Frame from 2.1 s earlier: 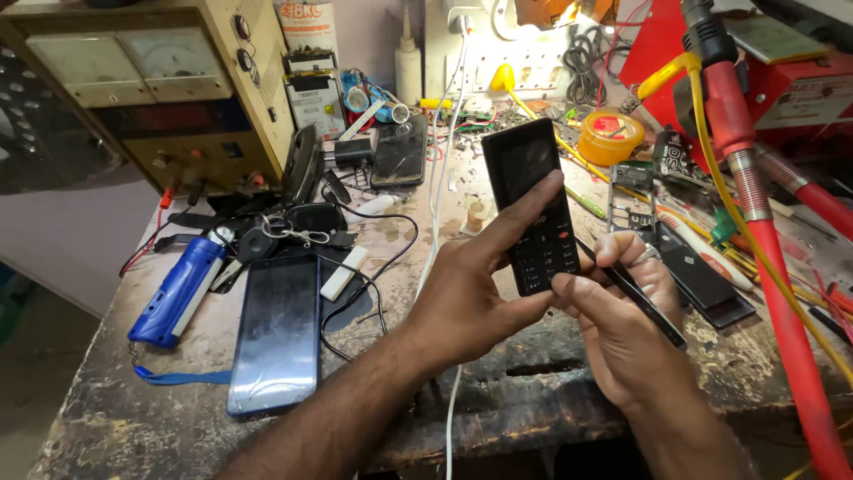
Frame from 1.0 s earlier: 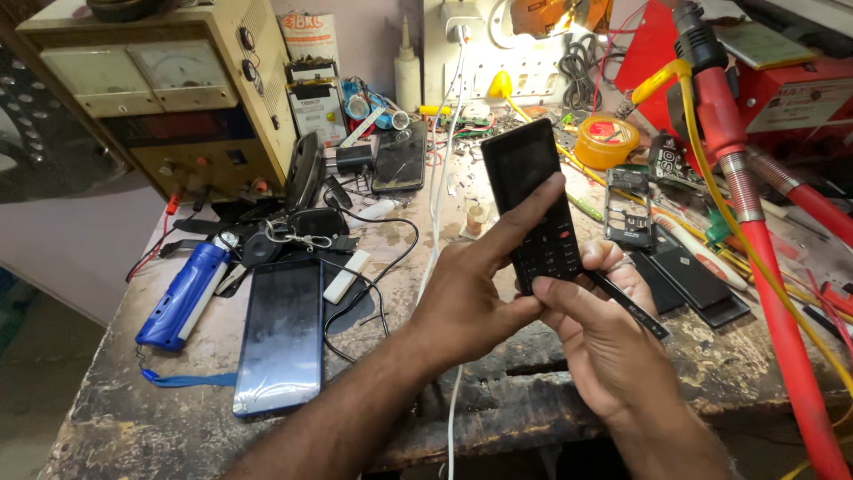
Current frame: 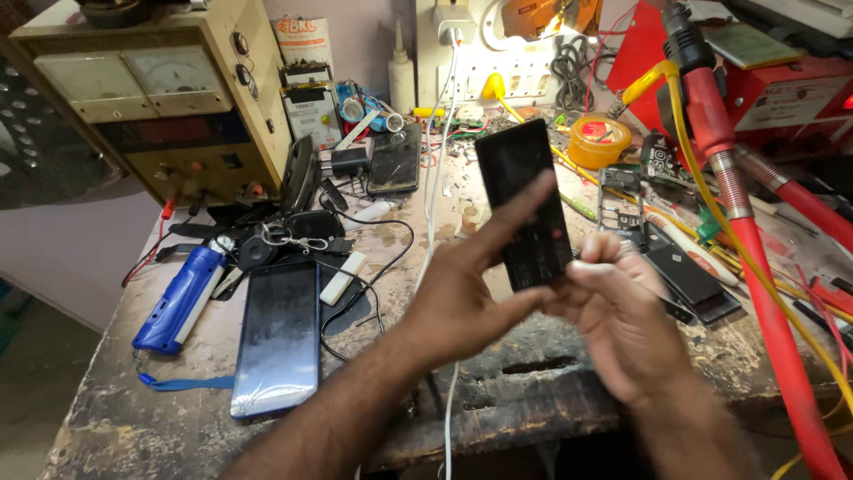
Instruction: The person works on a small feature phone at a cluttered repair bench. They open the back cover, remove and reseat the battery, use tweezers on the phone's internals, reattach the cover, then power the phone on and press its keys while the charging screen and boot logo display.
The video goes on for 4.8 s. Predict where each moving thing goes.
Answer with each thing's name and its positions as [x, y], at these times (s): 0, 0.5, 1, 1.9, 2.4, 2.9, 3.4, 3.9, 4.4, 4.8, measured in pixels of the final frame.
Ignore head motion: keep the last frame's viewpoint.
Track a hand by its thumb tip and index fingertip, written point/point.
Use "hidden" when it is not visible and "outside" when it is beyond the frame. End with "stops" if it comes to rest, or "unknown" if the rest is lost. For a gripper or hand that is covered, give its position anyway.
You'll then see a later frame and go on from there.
black feature phone: [525, 207] [424, 128] [496, 159] [512, 221] [522, 233] [529, 250] [534, 263] [534, 260] [537, 263] [541, 263]
metal tweezers: [656, 299] [580, 274] [554, 271] stops
left hand: [552, 299]/[539, 169] [486, 216]/[431, 96] [524, 256]/[509, 134] [512, 209]/[502, 182] [518, 228]/[512, 216] [515, 231]/[512, 215] [526, 250]/[520, 227] [526, 247]/[518, 224] [529, 249]/[521, 222] [532, 249]/[518, 217]
right hand: [580, 262]/[590, 255] [563, 290]/[589, 295] [564, 227]/[550, 210] [553, 250]/[541, 222] [544, 261]/[536, 238] [560, 266]/[549, 255] [627, 272]/[576, 262] [650, 270]/[581, 256] [643, 296]/[584, 261] [642, 293]/[585, 262]

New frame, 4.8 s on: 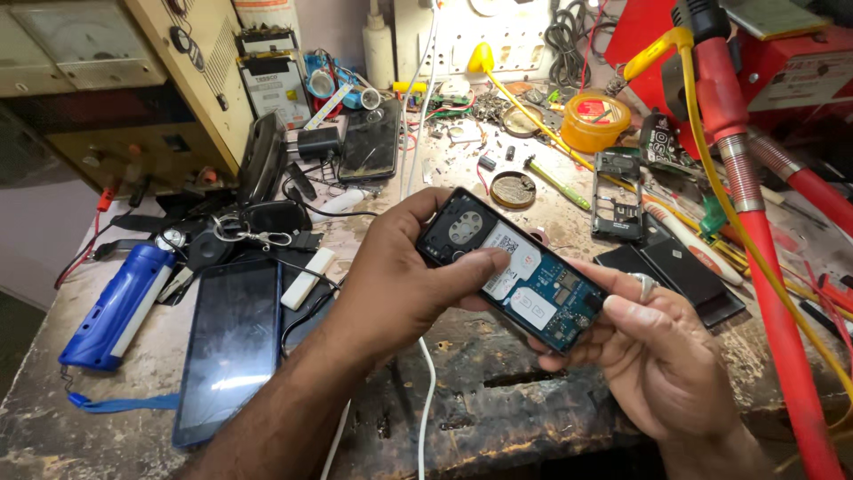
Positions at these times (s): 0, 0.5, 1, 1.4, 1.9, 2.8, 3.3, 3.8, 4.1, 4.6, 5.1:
black feature phone: [512, 269] [517, 277] [531, 296] [534, 288] [495, 224] [508, 225] [509, 236] [506, 237] [508, 230] [517, 225] [486, 161]
black inner phone housing frame: [617, 196] [617, 196] [617, 196] [617, 196] [618, 177] [520, 223] [512, 235] [508, 237] [510, 229] [518, 226] [485, 161]
left hand: [501, 258]/[487, 219] [500, 260]/[479, 216] [519, 283]/[517, 268] [520, 278]/[517, 261] [476, 197]/[479, 195] [386, 145]/[495, 194] [480, 197]/[500, 202] [476, 210]/[493, 207] [468, 202]/[486, 195] [489, 214]/[497, 203] [450, 177]/[449, 145]
right hand: [619, 302]/[560, 265] [617, 299]/[564, 268] [610, 285]/[573, 261] [569, 294]/[567, 264] [579, 215]/[620, 187] [586, 264]/[628, 130] [563, 275]/[587, 147] [554, 278]/[586, 153] [555, 266]/[570, 161] [588, 215]/[554, 201] [538, 174]/[534, 126]

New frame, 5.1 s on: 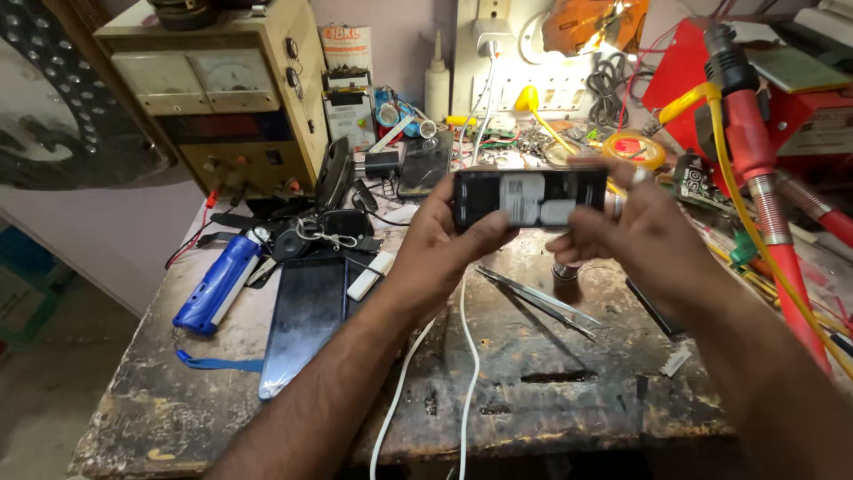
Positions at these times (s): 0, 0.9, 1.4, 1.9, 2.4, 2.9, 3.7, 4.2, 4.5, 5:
black feature phone: [529, 199] [528, 172] [512, 178] [501, 181] [505, 189] [501, 191] [528, 216] [529, 216] [500, 192] [501, 180]
black inner phone housing frame: [529, 199] [528, 172] [512, 178] [501, 181] [505, 189] [501, 191] [528, 216] [529, 216] [500, 192] [501, 180]
flat black phone battery: [653, 307] [653, 307] [653, 307] [653, 307] [653, 307] [653, 307] [559, 185] [549, 207] [573, 200] [563, 206]
black phone back cover: [739, 306] [739, 306] [739, 306] [739, 306] [714, 298] [715, 296] [729, 303] [741, 309] stops
left hand: [495, 211]/[496, 181] [504, 180]/[496, 152] [491, 180]/[478, 147] [535, 223]/[529, 175] [494, 182]/[523, 187] [470, 171]/[528, 185] [483, 184]/[556, 215] [494, 187]/[554, 202] [549, 223]/[520, 139] [560, 246]/[553, 175]
right hand: [579, 214]/[577, 169] [578, 199]/[563, 194] [583, 210]/[550, 191] [555, 243]/[527, 221] [727, 298]/[691, 255] [739, 309]/[709, 249] [594, 177]/[577, 154] [570, 197]/[575, 160] [597, 183]/[570, 153] [580, 200]/[555, 178]

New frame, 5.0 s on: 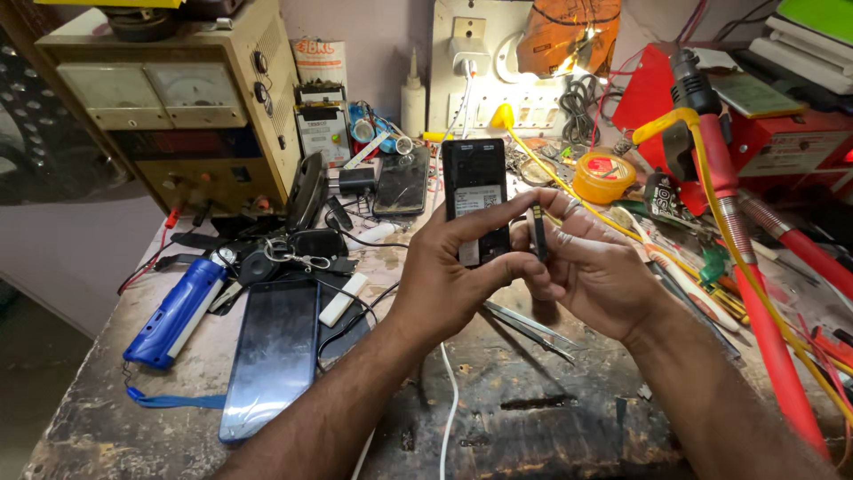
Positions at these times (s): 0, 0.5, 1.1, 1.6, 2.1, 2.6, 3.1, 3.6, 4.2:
black feature phone: [477, 203] [444, 182] [409, 153] [475, 186] [491, 189] stops
metal tweezers: [525, 329] [525, 329] [498, 320] [629, 186] [635, 195] [627, 199] [618, 203] [618, 202] [618, 211]
black inner phone housing frame: [477, 203] [444, 182] [411, 153] [481, 185] [496, 191] stops
flat black phone battery: [538, 232] [489, 217] [448, 191] [488, 240] [504, 244] stops
left hand: [535, 269]/[527, 199] [498, 222]/[489, 204] [469, 190]/[454, 172] [503, 250]/[498, 230] [506, 260]/[503, 240] [514, 257]/[502, 247] [512, 256]/[501, 248] [509, 255]/[500, 245] [507, 255]/[494, 246]
right hand: [554, 222]/[529, 199] [551, 213]/[547, 199] [522, 345]/[532, 316] [656, 181]/[633, 169] [564, 224]/[601, 182] [555, 225]/[599, 189] [548, 226]/[588, 190] stops

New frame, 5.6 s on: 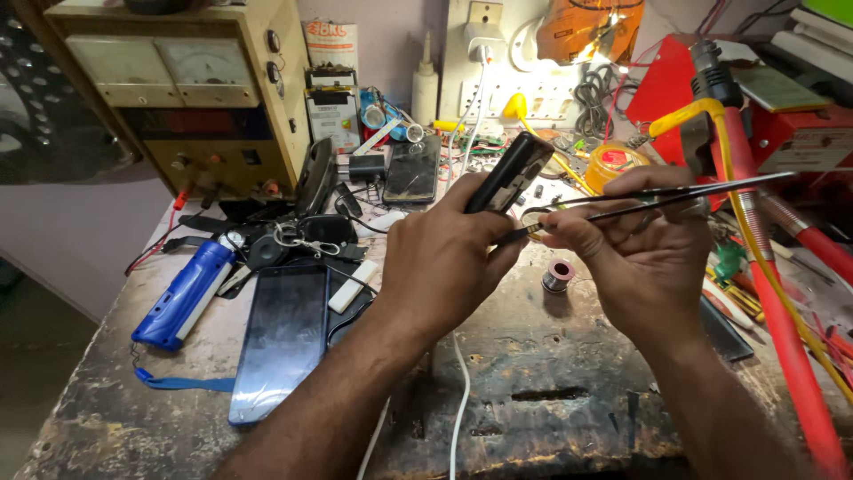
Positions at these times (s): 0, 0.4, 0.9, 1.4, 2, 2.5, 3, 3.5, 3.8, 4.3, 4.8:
metal tweezers: [673, 197] [671, 202] [675, 200] [677, 200] [665, 197] [673, 197] [674, 198] [665, 199] [661, 207] [660, 210] [656, 204]
right hand: [567, 218]/[613, 186] [562, 222]/[606, 191] [562, 221]/[606, 189] [562, 219]/[608, 189] [559, 220]/[604, 189] [562, 219]/[606, 188] [565, 219]/[611, 187] [559, 219]/[600, 191] stops

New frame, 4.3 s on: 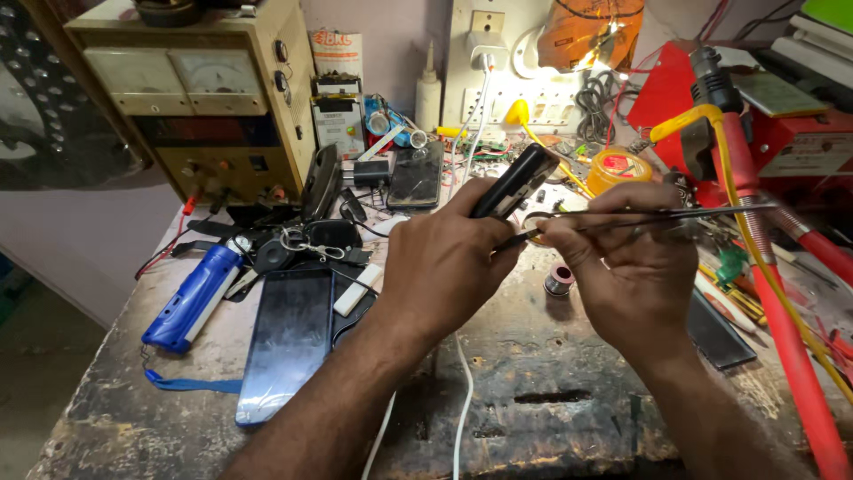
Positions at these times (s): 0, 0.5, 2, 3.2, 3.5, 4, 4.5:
black feature phone: [512, 187] [510, 185] [480, 191] [458, 172] [432, 171] [509, 225] [484, 216]
black inner phone housing frame: [517, 188] [516, 186] [480, 191] [458, 172] [432, 171] [509, 225] [484, 216]
flat black phone battery: [516, 240] [514, 239] [545, 202] [527, 203] [534, 229] [580, 180] [544, 208]
left hand: [521, 251]/[509, 245] [522, 250]/[511, 242] [528, 201]/[527, 171] [472, 194]/[452, 143] [464, 184]/[446, 163] [500, 220]/[497, 209] [491, 221]/[485, 180]
right hand: [559, 230]/[603, 204] [559, 225]/[599, 200] [561, 218]/[558, 198] [526, 217]/[527, 216] [504, 200]/[512, 198] [542, 188]/[549, 182] [502, 217]/[508, 211]

